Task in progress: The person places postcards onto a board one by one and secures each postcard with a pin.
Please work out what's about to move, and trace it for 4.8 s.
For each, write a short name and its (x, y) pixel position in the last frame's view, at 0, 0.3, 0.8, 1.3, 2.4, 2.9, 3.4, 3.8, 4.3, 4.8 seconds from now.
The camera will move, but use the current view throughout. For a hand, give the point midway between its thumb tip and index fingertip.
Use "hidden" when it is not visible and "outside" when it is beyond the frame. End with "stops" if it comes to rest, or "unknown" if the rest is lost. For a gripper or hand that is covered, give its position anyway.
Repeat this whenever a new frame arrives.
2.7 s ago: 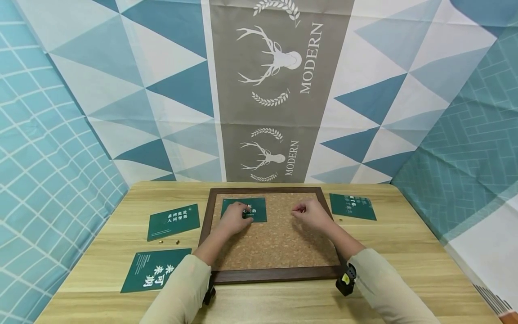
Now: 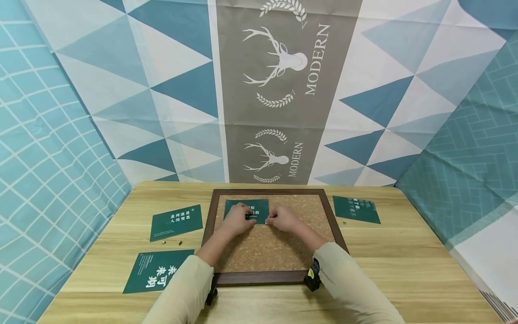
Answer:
left hand: (249, 218) (249, 218) (249, 218) (249, 218) (249, 218) (249, 218) (249, 218) (249, 215) (241, 210) (230, 207)
right hand: (263, 224) (263, 224) (264, 224) (264, 225) (264, 224) (264, 225) (265, 223) (272, 216) (285, 209) (302, 206)

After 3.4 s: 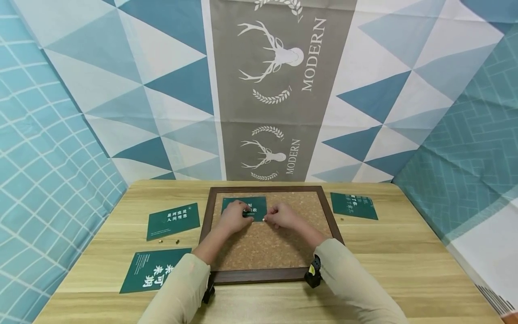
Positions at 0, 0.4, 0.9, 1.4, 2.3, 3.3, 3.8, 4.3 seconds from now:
left hand: (247, 216) (246, 213) (238, 208) (227, 205) (215, 207) (213, 208) (211, 209) (208, 212)
right hand: (262, 221) (269, 213) (283, 207) (300, 203) (332, 201) (364, 206) (370, 211) (375, 215)

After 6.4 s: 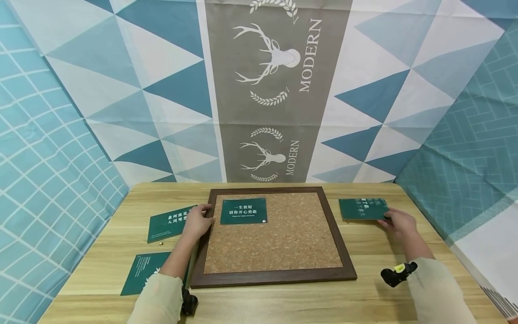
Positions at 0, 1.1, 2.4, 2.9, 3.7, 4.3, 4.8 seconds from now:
green postcard with faded white characters: (364, 209) (356, 202) (343, 198) (335, 199) (322, 201) (315, 203) (311, 204)
right hand: (386, 213) (376, 204) (361, 202) (353, 203) (340, 204) (332, 206) (328, 206)

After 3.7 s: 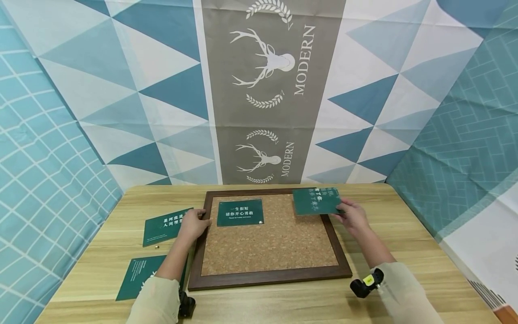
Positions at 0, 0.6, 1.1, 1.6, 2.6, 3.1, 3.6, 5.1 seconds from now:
green postcard with faded white characters: (317, 201) (310, 203) (306, 205) (302, 204) (293, 206) (291, 208) stops
right hand: (335, 204) (327, 205) (323, 206) (319, 206) (312, 207) (308, 208) stops

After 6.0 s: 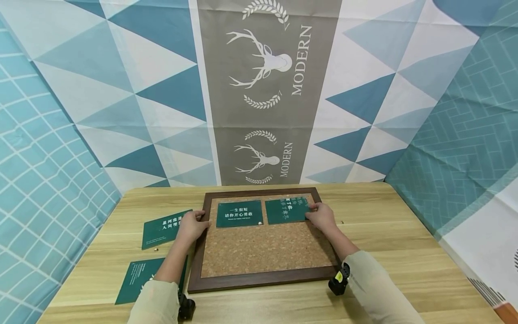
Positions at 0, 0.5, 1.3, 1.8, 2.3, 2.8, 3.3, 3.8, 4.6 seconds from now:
right hand: (305, 212) (304, 212) (308, 209) (319, 208) (331, 209) (339, 215) (343, 220) (342, 224) (340, 225)

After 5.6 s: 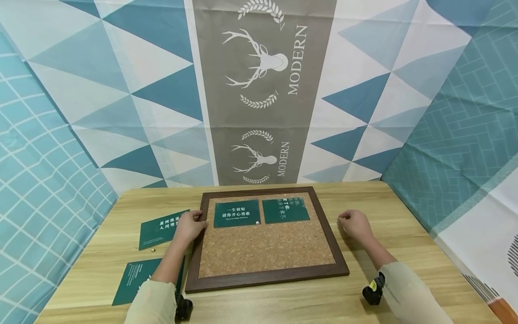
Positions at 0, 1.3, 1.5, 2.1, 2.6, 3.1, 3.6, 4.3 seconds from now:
small gold thumbtack: (338, 218) (331, 212) (329, 211) (325, 210) (322, 209) (320, 209) stops
left hand: (198, 218) (208, 206) (210, 206) (220, 203) (227, 203) (235, 204) (242, 204) (255, 207)
right hand: (337, 220) (329, 213) (328, 213) (323, 212) (320, 211) (318, 211) stops

